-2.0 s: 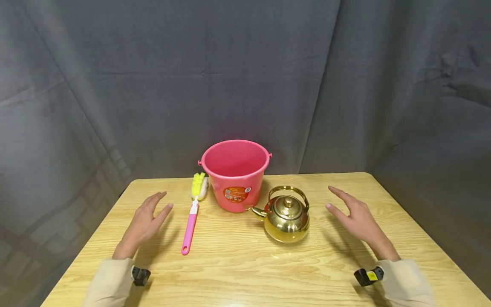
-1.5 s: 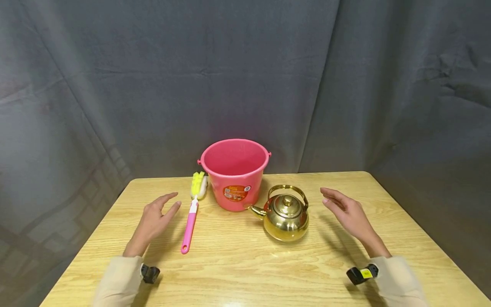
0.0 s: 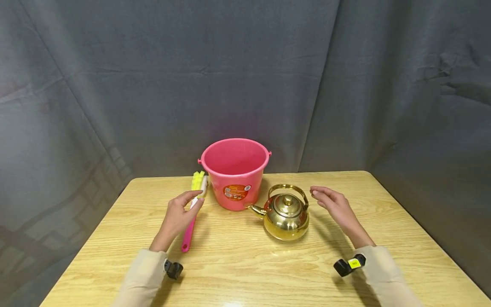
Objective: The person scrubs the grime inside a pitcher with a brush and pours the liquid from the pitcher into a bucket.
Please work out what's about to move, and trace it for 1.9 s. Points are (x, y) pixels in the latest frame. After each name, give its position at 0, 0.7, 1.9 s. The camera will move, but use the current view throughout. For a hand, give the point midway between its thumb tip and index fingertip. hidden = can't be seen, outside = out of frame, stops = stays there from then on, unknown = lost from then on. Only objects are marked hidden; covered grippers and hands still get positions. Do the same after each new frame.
left hand: (204, 197) (214, 194) (234, 196)
right hand: (321, 193) (313, 193) (308, 194)

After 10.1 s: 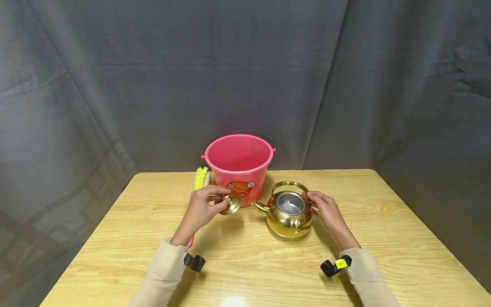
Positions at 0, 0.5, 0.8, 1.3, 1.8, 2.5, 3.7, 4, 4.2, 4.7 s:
gold teapot lid: (229, 204) (221, 210) (219, 213) (216, 220) (218, 223) stops
left hand: (231, 198) (222, 206) (220, 211) (219, 218) (220, 222) (220, 223) (226, 210) (232, 208) (238, 208) (254, 206)

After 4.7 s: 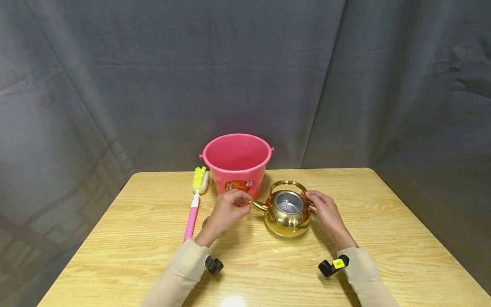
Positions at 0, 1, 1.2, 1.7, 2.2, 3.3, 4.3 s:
left hand: (253, 205) (279, 203) (284, 203) (294, 206) (297, 208) (301, 216) (299, 218)

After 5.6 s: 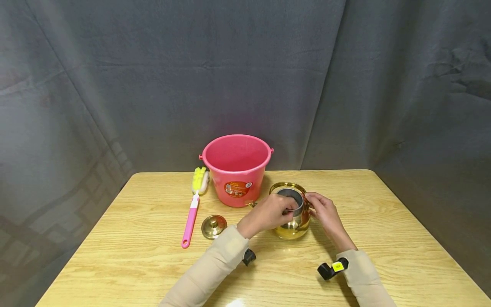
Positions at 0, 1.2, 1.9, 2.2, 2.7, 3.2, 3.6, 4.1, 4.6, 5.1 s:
silver metal tea strainer: (289, 201) (290, 198) (283, 195) (276, 192) (261, 195) (249, 203) (244, 212) (242, 222) (242, 226) (242, 227)
left hand: (298, 214) (300, 210) (292, 209) (285, 206) (271, 210) (258, 217) (251, 228) (249, 237) (250, 241) (250, 241)

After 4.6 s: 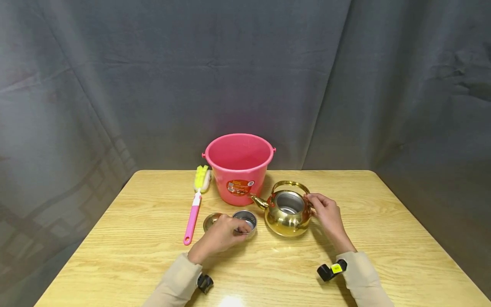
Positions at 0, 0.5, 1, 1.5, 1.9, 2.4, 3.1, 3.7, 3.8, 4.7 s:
left hand: (251, 238) (252, 238) (250, 238) (250, 238) (250, 234) (235, 221) (205, 208) (192, 212) (192, 213) (194, 221)

